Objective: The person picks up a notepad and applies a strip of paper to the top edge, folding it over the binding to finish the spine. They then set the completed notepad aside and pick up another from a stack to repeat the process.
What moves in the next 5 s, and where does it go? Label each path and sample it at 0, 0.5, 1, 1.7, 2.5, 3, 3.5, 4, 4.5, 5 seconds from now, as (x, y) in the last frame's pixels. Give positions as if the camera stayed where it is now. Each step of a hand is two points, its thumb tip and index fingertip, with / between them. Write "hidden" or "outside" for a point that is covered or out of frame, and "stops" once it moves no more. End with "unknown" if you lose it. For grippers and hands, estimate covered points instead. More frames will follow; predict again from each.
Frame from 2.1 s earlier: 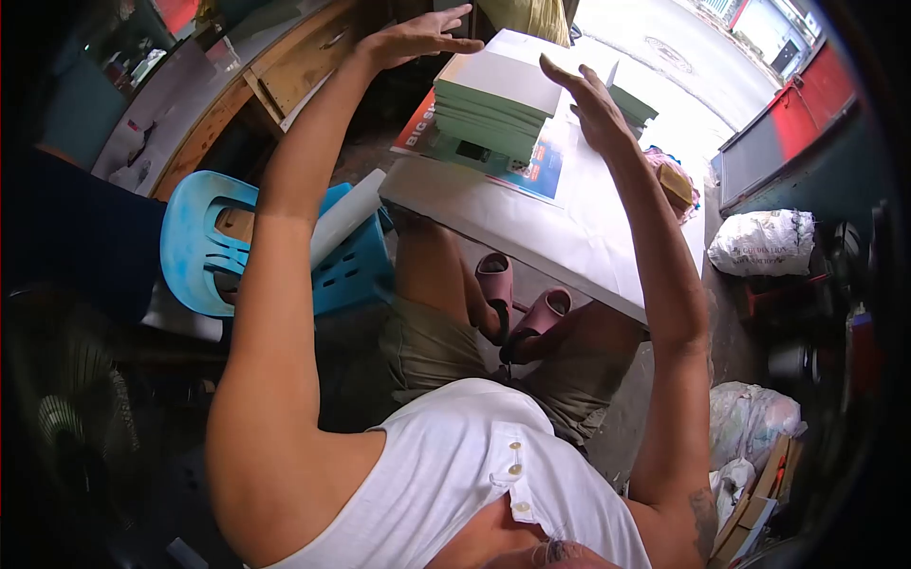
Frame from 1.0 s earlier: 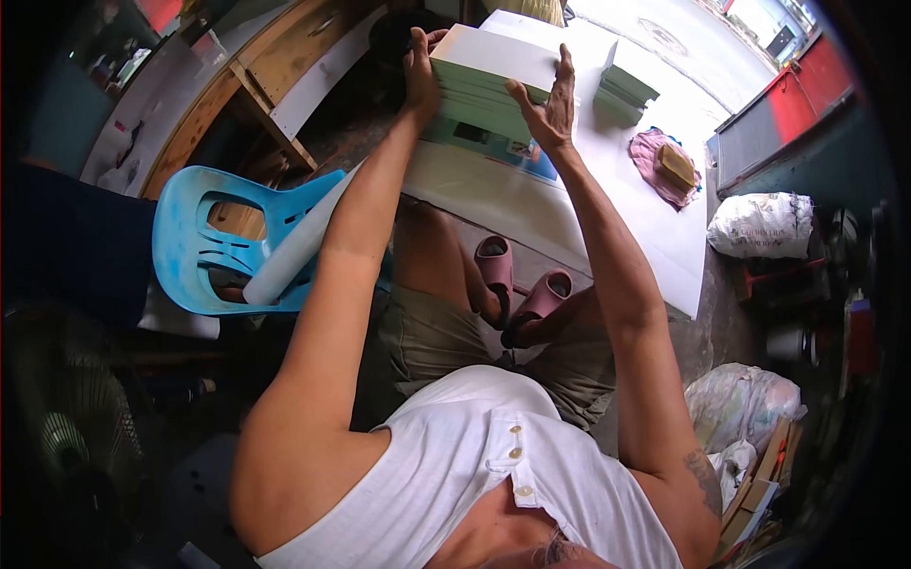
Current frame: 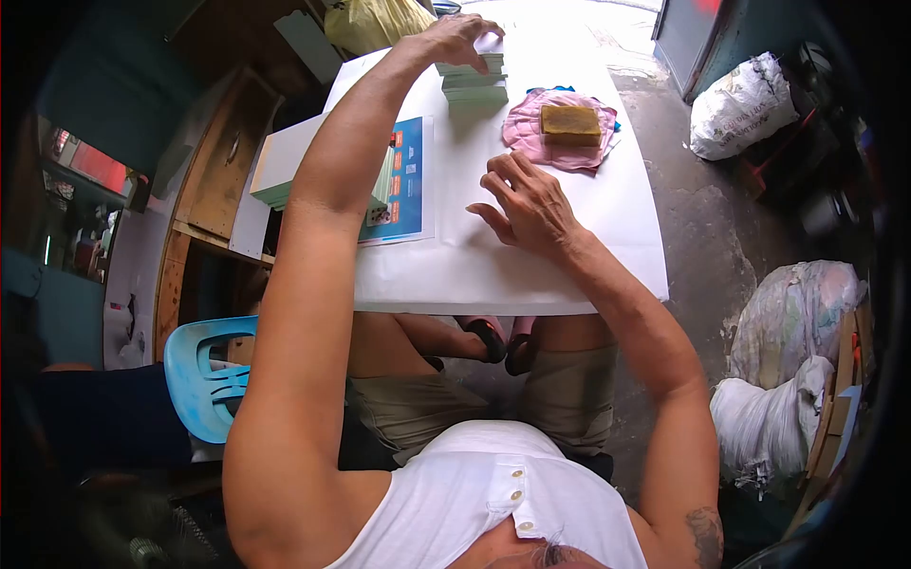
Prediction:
white notepad with green pages: (481, 43) (471, 11) (532, 229) (547, 255) (518, 252) (513, 247) (527, 248) (496, 245) (503, 247) (503, 247)
brown paper strip: hidden hidden hidden hidden (493, 254) (493, 241) (478, 364) (535, 295) (469, 314) (525, 258)
left hand: (483, 73)/(501, 35) (457, 8)/outside (460, 243)/(484, 231) (541, 287)/(541, 250) (462, 237)/(466, 222) (455, 245)/(464, 223) (489, 246)/(484, 209) (471, 317)/(457, 285) (462, 292)/(493, 305) (520, 262)/(516, 256)
right hand: (475, 209)/(490, 188) (471, 205)/(492, 185) (576, 204)/(570, 178) (591, 257)/(603, 226) (498, 297)/(498, 263) (511, 272)/(498, 260) (505, 333)/(510, 304) (572, 265)/(562, 234) (526, 347)/(511, 330) (570, 259)/(570, 256)

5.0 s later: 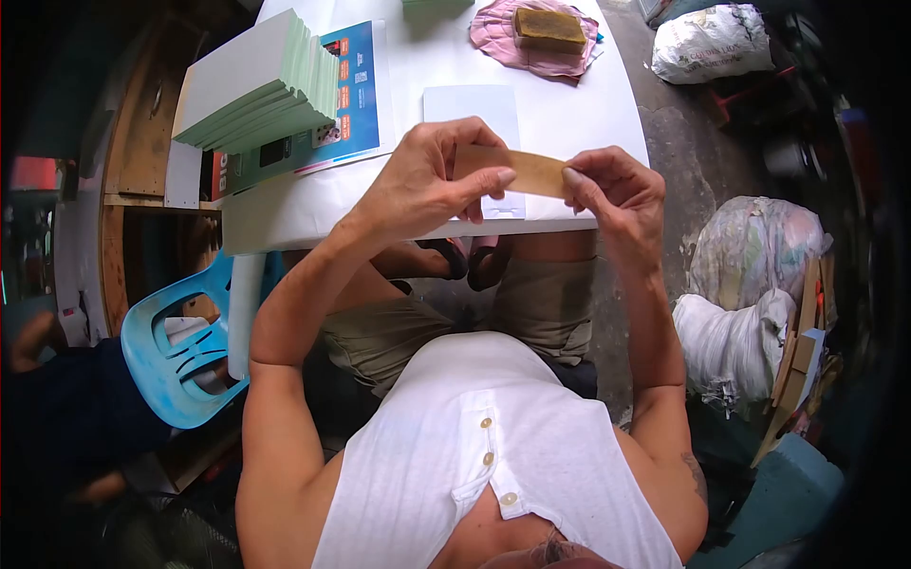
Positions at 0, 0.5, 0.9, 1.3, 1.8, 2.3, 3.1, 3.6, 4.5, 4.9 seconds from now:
brown paper strip: (518, 171) (547, 23) (555, 24) (557, 25) (624, 52) (576, 7) (561, 24) (592, 49) (554, 277) (496, 252)
left hand: (513, 176)/(505, 169) outside (581, 74)/(570, 19) (573, 64)/(562, 23) (579, 66)/(580, 18) outside (564, 82)/(595, 17) (567, 74)/(586, 3) (478, 232)/(482, 155) (468, 208)/(448, 143)
right hand: (568, 173)/(567, 169) (581, 30)/(588, 27) (580, 34)/(588, 29) (586, 36)/(603, 29) (653, 65)/(670, 61) (593, 48)/(582, 41) (580, 38)/(578, 43) (621, 68)/(618, 72) (609, 263)/(614, 257) (552, 239)/(559, 240)

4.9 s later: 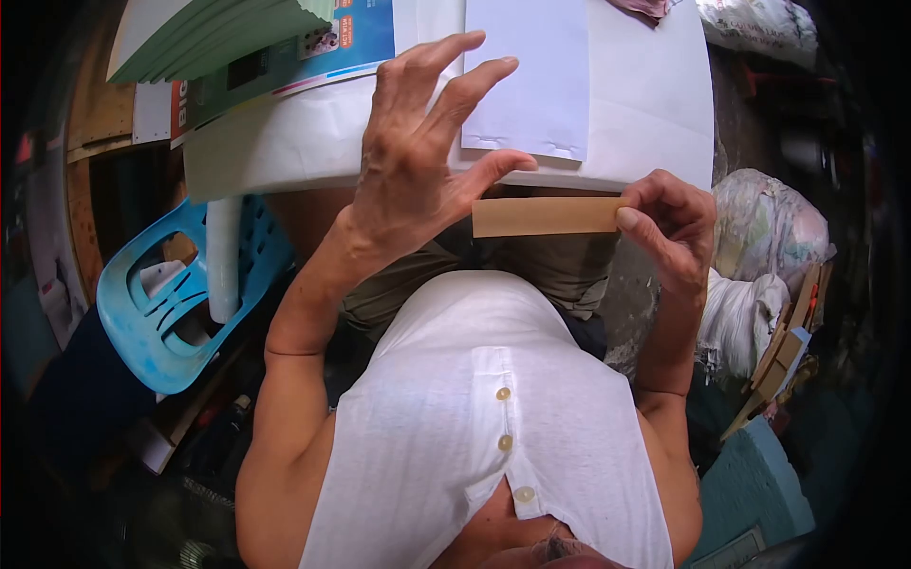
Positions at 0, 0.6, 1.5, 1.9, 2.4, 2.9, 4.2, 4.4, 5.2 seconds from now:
brown paper strip: (548, 216) (524, 178) (526, 170) (524, 169) (523, 168) stops
left hand: (518, 155)/(509, 67) (466, 161)/(460, 170) (461, 154)/(453, 169) (460, 153)/(451, 168) (465, 151)/(456, 167) (464, 154)/(458, 169) (454, 149)/(453, 167) (458, 147)/(453, 166) (513, 131)/(515, 60)
right hand: (616, 213)/(623, 214) (585, 182)/(588, 189) (584, 164)/(587, 182) (583, 163)/(587, 184) (583, 163)/(588, 184) (585, 162)/(588, 183) (581, 159)/(585, 182) (581, 155)/(583, 180) (545, 147)/(572, 131)

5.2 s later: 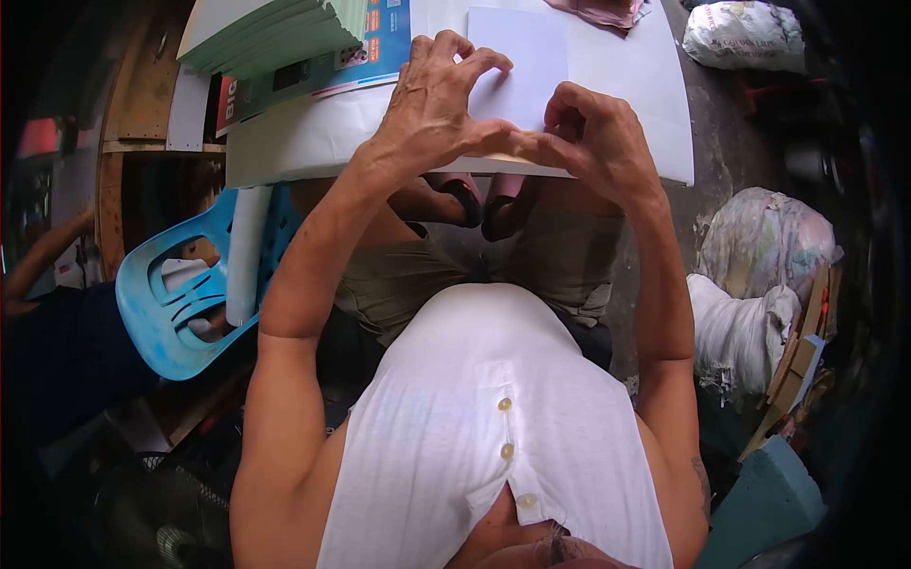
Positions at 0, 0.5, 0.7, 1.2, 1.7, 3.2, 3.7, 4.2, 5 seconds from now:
white notepad with green pages: (520, 77) (520, 92) (521, 83) (519, 75) (521, 77) (536, 52) (532, 93) stops
brown paper strip: (514, 155) (514, 153) (515, 151) (514, 144) (524, 141) (534, 102) (532, 171) stops
left hand: (508, 128)/(506, 69) (513, 149)/(512, 73) (506, 150)/(510, 74) (474, 145)/(506, 44) (509, 76)/(512, 7) (478, 82)/(494, 22) (494, 158)/(503, 137) (502, 158)/(504, 137) (492, 164)/(509, 132)
right hand: (534, 139)/(558, 126) (533, 140)/(557, 126) (542, 142)/(556, 128) (567, 144)/(585, 132) (527, 214)/(545, 198) (593, 102)/(598, 82) (571, 167)/(577, 144) (575, 164)/(583, 134) (566, 172)/(595, 116)

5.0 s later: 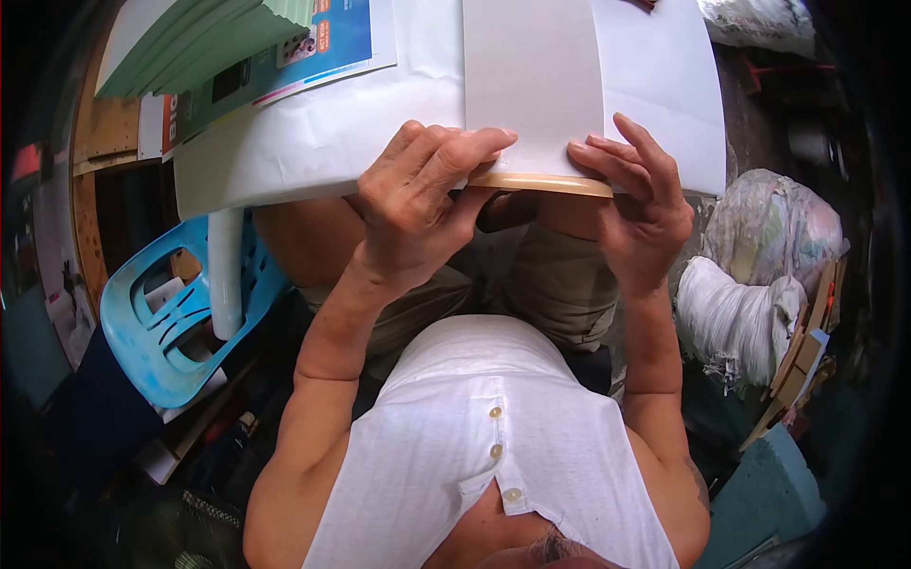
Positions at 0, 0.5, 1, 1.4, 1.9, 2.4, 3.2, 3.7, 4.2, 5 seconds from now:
brown paper strip: (539, 184) (541, 180) (535, 170) (539, 180) (535, 165) (538, 161) (537, 160) (539, 159) (534, 159) (545, 158)
left hand: (483, 175)/(505, 139) (496, 177)/(510, 127) (472, 171)/(502, 113) (464, 180)/(502, 123) (482, 156)/(468, 145) (477, 147)/(467, 138) (481, 155)/(472, 140) (478, 155)/(474, 144) (472, 136)/(465, 104) (529, 158)/(513, 132)
right hand: (577, 182)/(620, 115) (571, 180)/(623, 104) (583, 174)/(610, 97) (606, 193)/(609, 140) (608, 147)/(617, 149) (605, 149)/(612, 140) (599, 149)/(607, 147) (592, 150)/(611, 147) (601, 129)/(610, 93) (566, 157)/(571, 148)

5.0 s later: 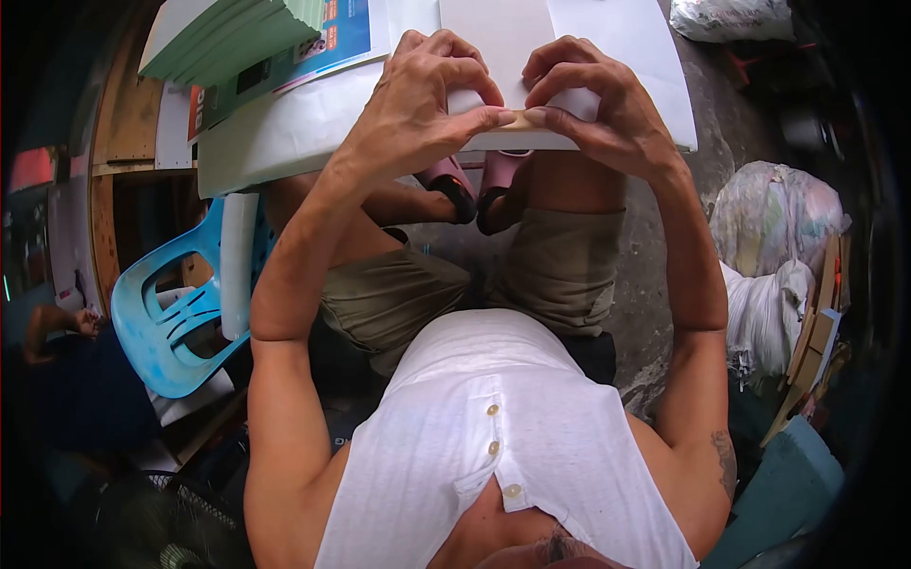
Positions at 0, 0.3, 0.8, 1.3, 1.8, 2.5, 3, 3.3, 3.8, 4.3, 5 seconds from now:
white notepad with green pages: (501, 48) (501, 54) (501, 61) (497, 57) (502, 58) (502, 48) (501, 44) (499, 42) (511, 46) (482, 49) (499, 60)
brown paper strip: (517, 119) (513, 121) (514, 123) (510, 125) (507, 123) (509, 113) (521, 98) (522, 101) (524, 105) (523, 113) (521, 125)
left hand: (503, 120)/(488, 101) (495, 117)/(484, 105) (490, 120)/(481, 107) (498, 117)/(487, 76) (499, 109)/(494, 69) (481, 114)/(493, 67) (507, 100)/(504, 62) (521, 123)/(506, 57) (495, 107)/(505, 51) (515, 142)/(529, 115) (479, 139)/(479, 130)
right hand: (534, 116)/(537, 107) (527, 113)/(539, 105) (531, 104)/(534, 91) (517, 109)/(512, 51) (518, 113)/(507, 51) (500, 91)/(500, 36) (556, 91)/(544, 43) (539, 106)/(536, 50) (543, 92)/(529, 33) (553, 101)/(548, 47) (568, 100)/(559, 38)

